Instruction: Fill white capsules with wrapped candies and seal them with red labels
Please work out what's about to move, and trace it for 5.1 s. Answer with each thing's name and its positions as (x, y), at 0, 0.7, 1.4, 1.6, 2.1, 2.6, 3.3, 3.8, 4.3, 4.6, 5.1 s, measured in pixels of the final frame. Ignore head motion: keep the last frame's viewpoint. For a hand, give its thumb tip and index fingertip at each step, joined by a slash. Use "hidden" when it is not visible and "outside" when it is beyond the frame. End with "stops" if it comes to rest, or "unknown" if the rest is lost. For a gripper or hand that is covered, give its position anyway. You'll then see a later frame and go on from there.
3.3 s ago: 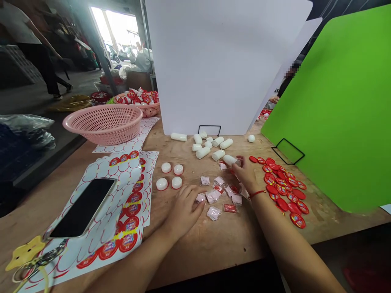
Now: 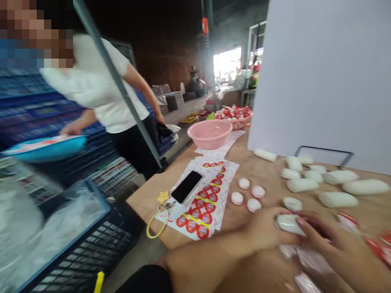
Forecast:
stack of white capsule shells: (291, 224) (276, 205) (290, 218) (292, 221) (279, 211) (277, 223) (288, 236) hidden hidden hidden hidden
white capsule shell: hidden hidden hidden hidden hidden hidden hidden (272, 215) (280, 217) (291, 230) (300, 243)
white capsule shell: hidden (344, 206) hidden hidden hidden hidden (305, 211) stops
white capsule shell: hidden hidden hidden hidden (314, 213) (296, 213) (314, 215) (288, 211) (269, 208) stops
pink wrapped candy: hidden hidden hidden hidden hidden hidden hidden hidden (300, 246) (308, 251) (323, 259)
left hand: (311, 244)/(298, 217) (295, 209)/(287, 207) (305, 216)/(307, 216) (301, 212)/(305, 221) (284, 198)/(285, 205) (286, 202)/(280, 197) (281, 197)/(286, 200) (267, 190)/(275, 196) (294, 219)/(285, 203) (305, 240)/(296, 214) (318, 268)/(318, 232)
right hand: (300, 220)/(294, 216) (339, 212)/(344, 204) (299, 229)/(294, 209) (296, 228)/(291, 213) (311, 221)/(308, 206) (299, 221)/(292, 205) (292, 247)/(289, 224) (293, 218)/(290, 201) (323, 221)/(323, 209) (303, 229)/(307, 228) (305, 247)/(304, 241)

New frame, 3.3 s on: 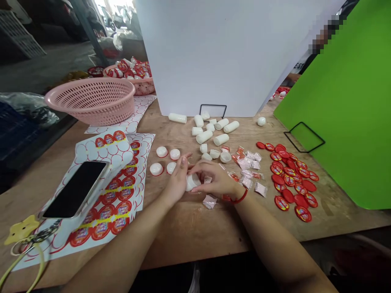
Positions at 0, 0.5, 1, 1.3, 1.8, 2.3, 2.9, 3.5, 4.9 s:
white capsule shell: hidden (179, 173) (186, 171) (195, 176) (201, 182) (201, 180) (197, 177) (198, 177) (201, 172)
white capsule shell: (206, 158) (195, 162) (183, 166) stops
pink wrapped candy: hidden hidden (199, 185) (204, 185) (211, 184) (202, 181) hidden hidden hidden
left hand: (183, 155)/(191, 154) (171, 153)/(181, 155) (195, 167)/(188, 157) (203, 177)/(197, 162) (210, 191)/(209, 169) (206, 177)/(206, 174) (204, 180)/(200, 168) (205, 174)/(201, 169) (201, 174)/(201, 160)
right hand: (193, 190)/(191, 173) (197, 166)/(194, 154) (212, 159)/(213, 151) (204, 169)/(207, 167) (204, 182)/(203, 178) (214, 179)/(216, 172) (203, 179)/(205, 178) (227, 182)/(228, 169) (206, 170)/(199, 163)

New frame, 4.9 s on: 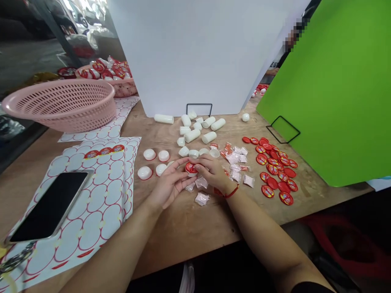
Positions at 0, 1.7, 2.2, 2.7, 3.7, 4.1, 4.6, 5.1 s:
white capsule shell: hidden hidden hidden hidden (197, 172) (195, 178) (188, 171) (188, 175)
red wrapped candy: hidden hidden hidden hidden hidden (198, 174) (183, 168) (186, 174)
pink wrapped candy: hidden hidden hidden hidden hidden hidden (198, 185) (194, 174)
right hand: (195, 168)/(189, 162) (188, 171)/(189, 164) (183, 164)/(187, 159) (174, 172)/(177, 151) (208, 172)/(211, 165) (203, 172)/(200, 171) (200, 189)/(202, 180) (196, 175)/(198, 166)

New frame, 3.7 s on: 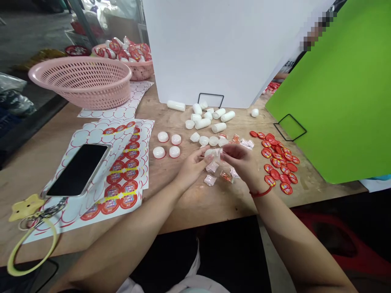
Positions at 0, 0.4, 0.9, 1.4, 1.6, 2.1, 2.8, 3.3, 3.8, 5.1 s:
white capsule shell: (210, 155) (209, 158) (201, 153) (203, 155) (203, 155) (203, 155) (206, 159) (206, 162) (210, 162) (208, 153)
red oval label lid: hidden hidden hidden hidden hidden hidden (265, 182) (211, 163) (212, 159) hidden
red wrapped candy: hidden (212, 155) (196, 150) (201, 154) hidden hidden hidden hidden hidden hidden
pink wrapped candy: hidden hidden (209, 166) (209, 154) (205, 153) (203, 154) hidden hidden hidden hidden
left hand: (214, 156)/(212, 146) (214, 156)/(216, 154) (203, 152)/(202, 151) (208, 162)/(210, 151) (204, 150)/(207, 148) (208, 156)/(206, 151) (212, 159)/(208, 153) (212, 159)/(208, 158) (209, 164)/(214, 157) (200, 149)/(200, 144)
right hand: (220, 155)/(222, 150) (217, 154)/(214, 152) (210, 170)/(212, 162) (211, 155)/(213, 147) (206, 153)/(204, 155) (251, 164)/(253, 157) (267, 191)/(262, 180) (208, 170)/(208, 160) (211, 165)/(207, 155) (204, 158)/(209, 148)

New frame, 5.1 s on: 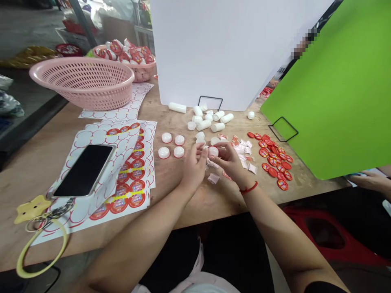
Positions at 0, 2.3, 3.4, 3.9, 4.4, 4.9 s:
blue basket of wrapped candies: hidden (272, 189) (114, 101) (118, 101) (128, 118) (126, 125)
left hand: (206, 148)/(205, 144) outside/(229, 255) (56, 106)/(88, 101) (51, 101)/(86, 95) (95, 122)/(111, 114) (105, 132)/(115, 122)
right hand: (211, 157)/(214, 147) (289, 237)/(269, 227) (199, 230)/(191, 211) (199, 220)/(184, 211) (201, 222)/(187, 211) (224, 156)/(236, 141)

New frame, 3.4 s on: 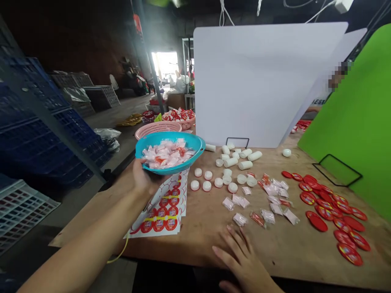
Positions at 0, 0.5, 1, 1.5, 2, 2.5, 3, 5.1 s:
blue basket of wrapped candies: (170, 152) (172, 151) (174, 159) (173, 164) (169, 163) (169, 163) (178, 165) (174, 164)
long stack of white capsule shells: hidden hidden (259, 190) (258, 190) (233, 164) (204, 156) stops
sealed white capsule with red rim: (195, 186) (195, 186) (195, 186) (195, 186) (195, 186) (195, 186) (195, 186) (195, 207)
left hand: (148, 158)/(159, 152) (146, 155)/(158, 149) (158, 163)/(166, 157) (161, 169)/(167, 162) (159, 171)/(162, 162) (160, 169)/(160, 161) (159, 171)/(165, 163) (156, 173)/(158, 165)
right hand: (222, 276)/(214, 247) (223, 266)/(208, 247) (225, 269)/(210, 247) (249, 195)/(263, 180) (234, 171)/(232, 158) (207, 160)/(205, 153) (212, 193)/(206, 186) (187, 214)/(189, 200)

